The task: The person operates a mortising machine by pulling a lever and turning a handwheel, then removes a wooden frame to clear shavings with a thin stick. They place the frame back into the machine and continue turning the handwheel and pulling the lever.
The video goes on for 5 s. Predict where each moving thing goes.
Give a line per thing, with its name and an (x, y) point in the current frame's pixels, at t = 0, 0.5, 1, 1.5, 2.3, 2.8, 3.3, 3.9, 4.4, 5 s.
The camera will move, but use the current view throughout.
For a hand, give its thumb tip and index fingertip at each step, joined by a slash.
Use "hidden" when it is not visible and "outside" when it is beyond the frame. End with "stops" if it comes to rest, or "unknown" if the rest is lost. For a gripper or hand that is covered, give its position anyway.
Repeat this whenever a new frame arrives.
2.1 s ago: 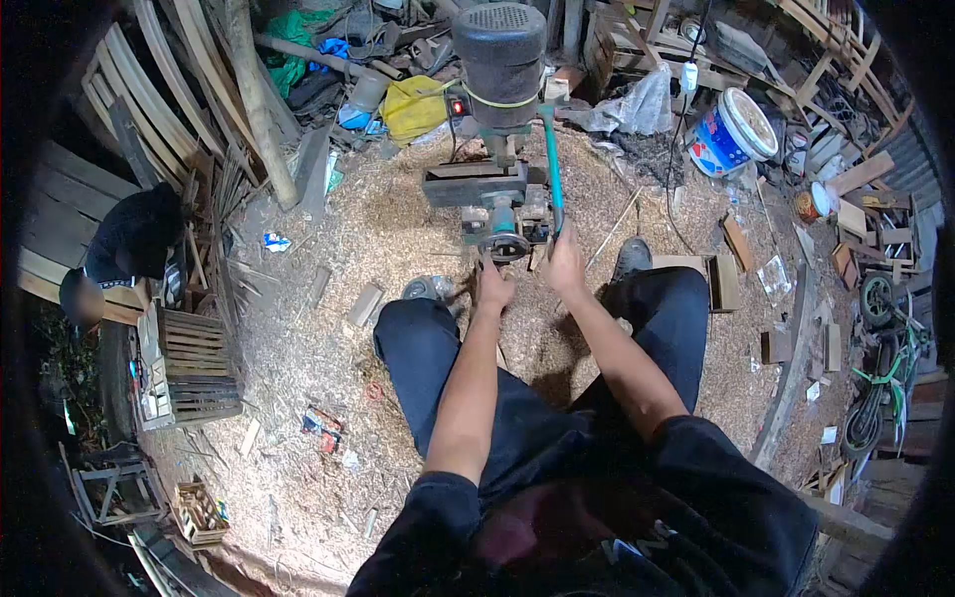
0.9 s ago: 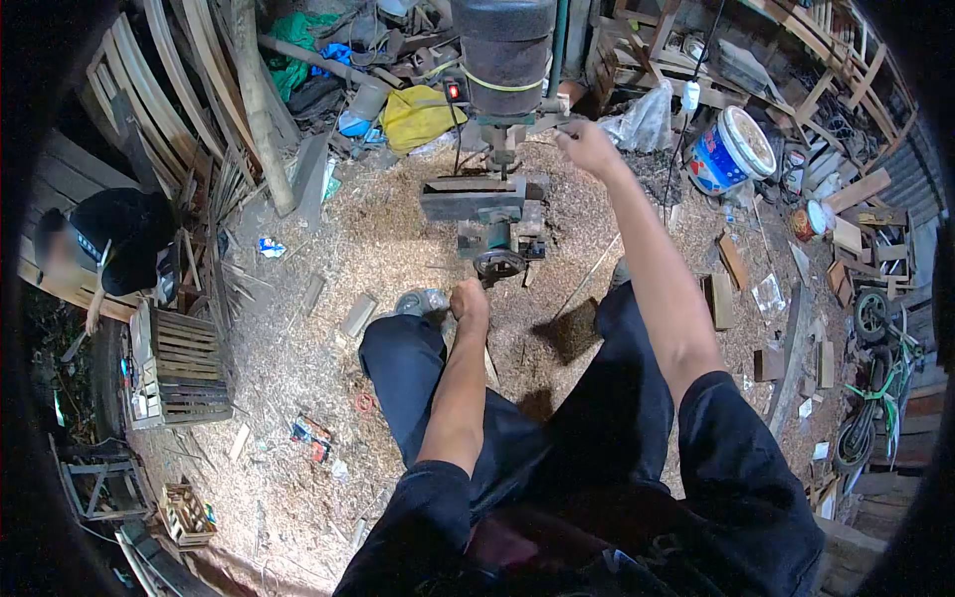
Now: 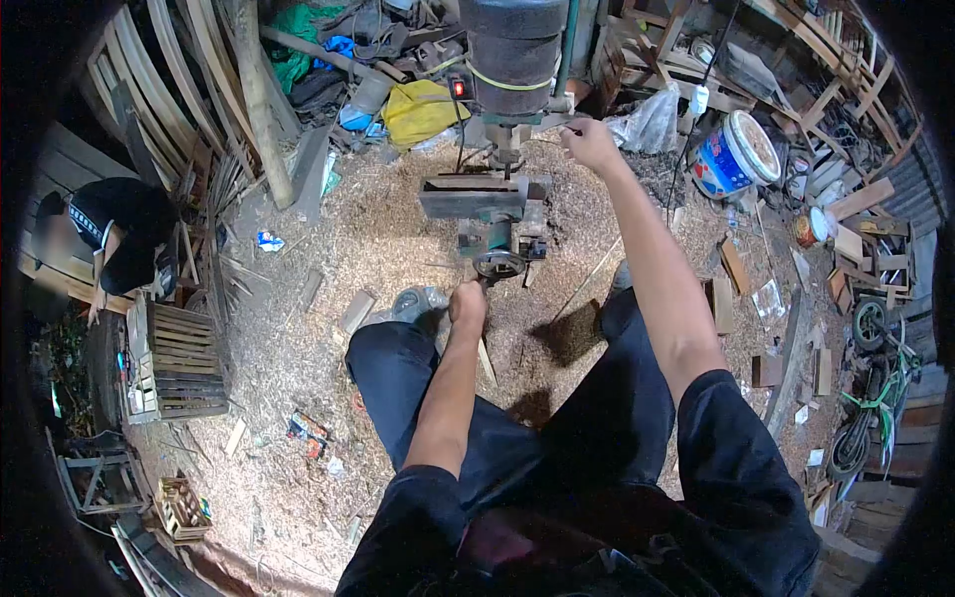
teal feed lever with black grip: (569, 45) (569, 45) (572, 16) (584, 40) (596, 61) (597, 61) (597, 69) (602, 75) (604, 88) (605, 98)
left hand: (472, 295)/(472, 296) (474, 287)/(465, 283) (517, 271)/(520, 247) (501, 228)/(491, 209) (483, 266)/(479, 248) (489, 257)/(483, 242) (494, 257)/(486, 244) (495, 257)/(487, 246) (492, 258)/(484, 246) (488, 259)/(480, 248)
right hand: (560, 131)/(563, 130) (569, 98)/(575, 102) outside outside outside/(601, 8) outside/(601, 17) (623, 2)/(604, 28) (621, 17)/(604, 37) (626, 32)/(608, 52) (626, 54)/(611, 75)

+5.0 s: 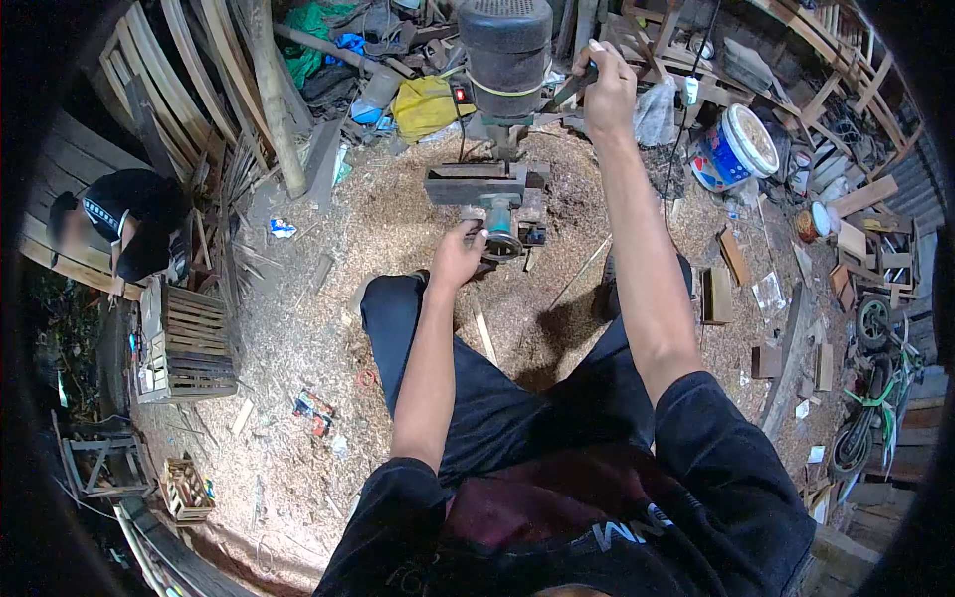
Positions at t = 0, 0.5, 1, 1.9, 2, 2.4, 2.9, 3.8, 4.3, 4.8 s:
teal feed lever with black grip: (575, 84) (572, 96) (576, 109) (557, 113) (559, 113) (565, 128) (562, 146) (556, 170) (554, 176) (552, 179)
left hand: (483, 234)/(477, 225) (480, 233)/(473, 225) (481, 234)/(476, 226) (488, 253)/(486, 242) (481, 248)/(480, 237) (486, 250)/(484, 240) (505, 245)/(503, 231) (499, 244)/(491, 231) stops
right hand: (594, 46)/(581, 64) (593, 64)/(580, 81) (596, 89)/(582, 105) (565, 119)/(572, 120) (564, 118)/(567, 122) (559, 142)/(572, 144) (558, 182)/(571, 180) (555, 222)/(566, 213) (551, 233)/(565, 218) (545, 241)/(560, 226)

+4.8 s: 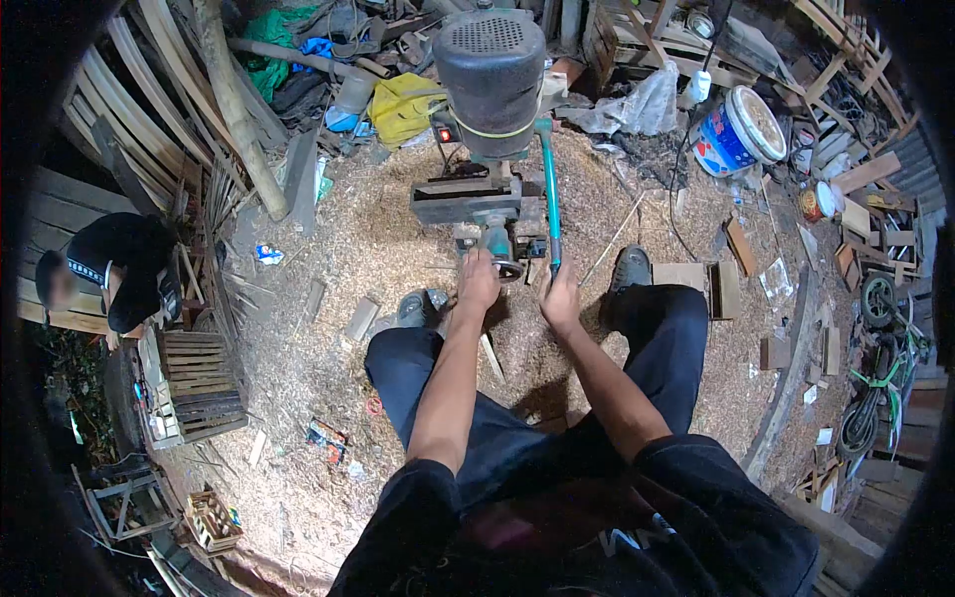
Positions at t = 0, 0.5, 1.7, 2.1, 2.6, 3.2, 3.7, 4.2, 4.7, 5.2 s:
teal feed lever with black grip: (552, 199) (550, 200) (560, 50) (560, 50) (560, 50) (561, 39) (574, 55) (575, 72) (574, 117) (579, 162)
black table-shift handle: hidden hidden (476, 297) (472, 293) (454, 303) stops
left hand: (494, 267)/(488, 256) (494, 269)/(489, 258) (472, 304)/(465, 304) (461, 298)/(459, 298) (480, 280)/(468, 266) (515, 302)/(496, 265) (511, 308)/(495, 263) (506, 311)/(496, 264) (500, 308)/(495, 264) (502, 304)/(495, 263)
right hand: (549, 271)/(564, 253) (547, 272)/(558, 257) (560, 150)/(567, 143) (523, 268)/(532, 260) (541, 188)/(547, 184) outside outside outside/(581, 4) (607, 79)/(602, 120) (618, 161)/(595, 201)

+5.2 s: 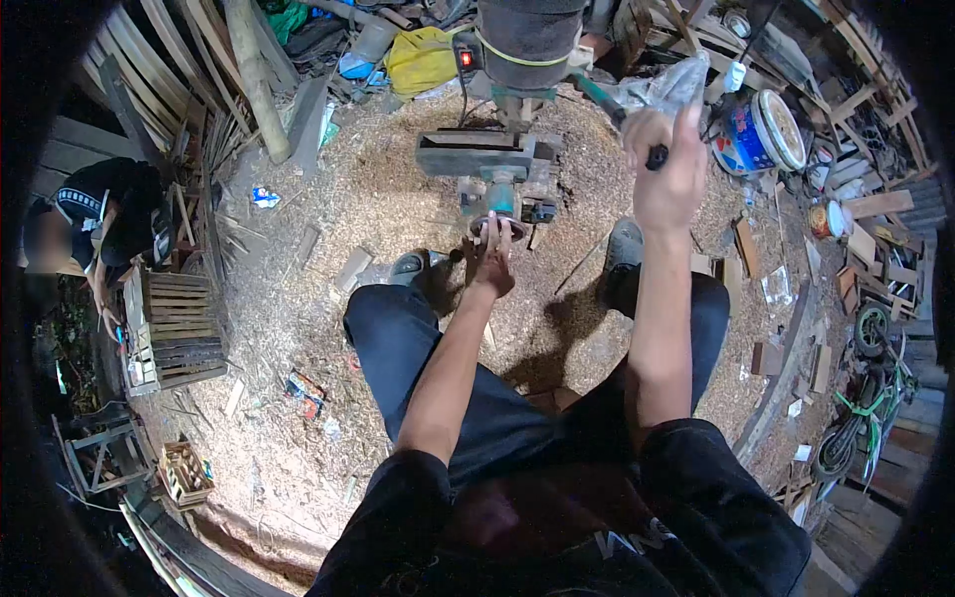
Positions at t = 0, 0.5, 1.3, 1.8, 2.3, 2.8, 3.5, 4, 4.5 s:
teal feed lever with black grip: (615, 113) (596, 94) (584, 143) (574, 163) (567, 161) (584, 146) (596, 4) stops
left hand: (504, 264)/(502, 219) (500, 231)/(493, 211) (500, 223)/(496, 211) (500, 222)/(497, 213) (500, 221)/(496, 211) (492, 241)/(485, 211) (466, 262)/(459, 262) (453, 259)/(453, 255) (452, 259)/(449, 257)
right hand: (669, 105)/(635, 148) (587, 105)/(619, 128) (586, 200)/(599, 194) (565, 231)/(585, 207) (555, 233)/(574, 210) (581, 203)/(596, 174) (536, 202)/(542, 191) (507, 239)/(512, 208) (505, 239)/(510, 208)

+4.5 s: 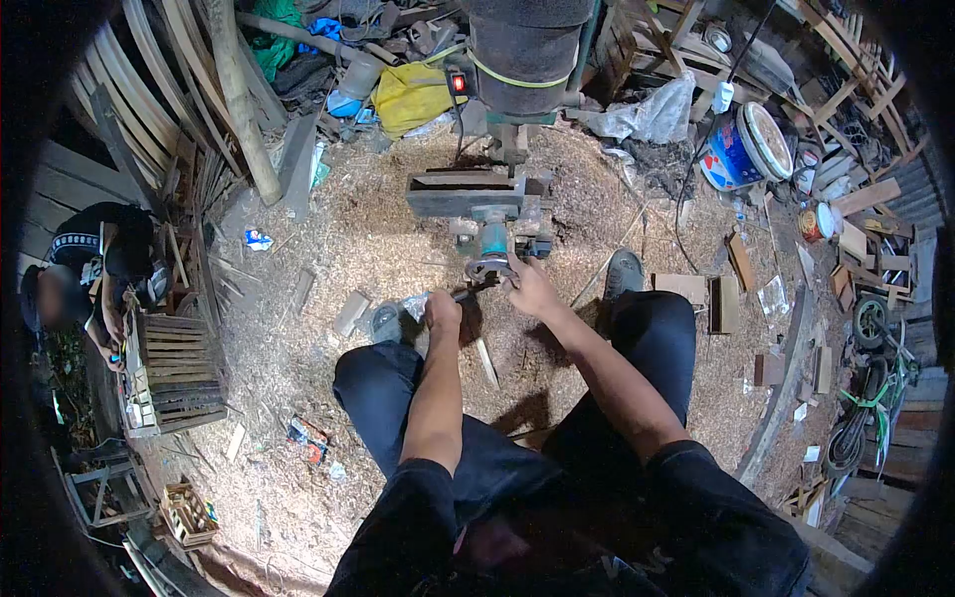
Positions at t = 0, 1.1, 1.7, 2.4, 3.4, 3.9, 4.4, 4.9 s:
teal feed lever with black grip: (589, 42) (599, 12) (630, 42) (629, 46) (656, 112) (608, 124) (587, 192) (566, 201)
left hand: (452, 303)/(448, 301) (541, 2)/outside (553, 93)/(516, 14) (557, 60)/outside (561, 73)/outside (478, 208)/(474, 191) (495, 268)/(492, 261) (495, 269)/(492, 258)
right hand: (506, 282)/(509, 250) outside outside outside (681, 45)/(665, 125) (613, 136)/(623, 137) (587, 263)/(601, 252) (558, 275)/(574, 259)

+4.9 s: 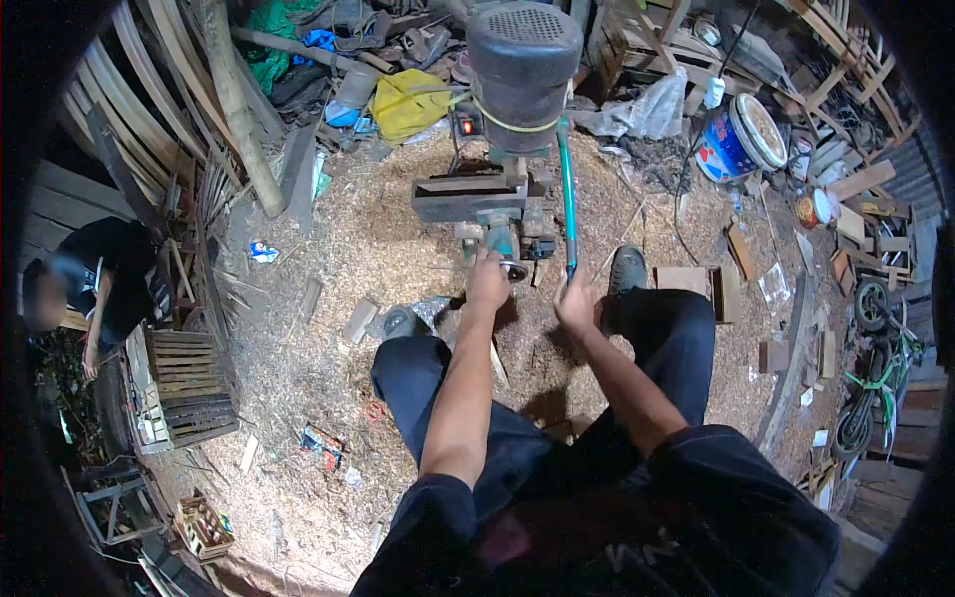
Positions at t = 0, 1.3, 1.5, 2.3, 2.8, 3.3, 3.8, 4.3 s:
teal feed lever with black grip: (569, 201) (582, 50) (582, 50) hidden hidden hidden hidden hidden
left hand: (502, 270)/(499, 260) (458, 100)/(440, 102) (452, 128)/(435, 125) (459, 304)/(454, 299) (459, 303)/(454, 301) (464, 303)/(455, 295) (469, 301)/(461, 296) (462, 306)/(458, 294)
right hand: (564, 273)/(579, 257) (578, 172)/(584, 166) (562, 240)/(572, 234) (515, 279)/(515, 262) stops

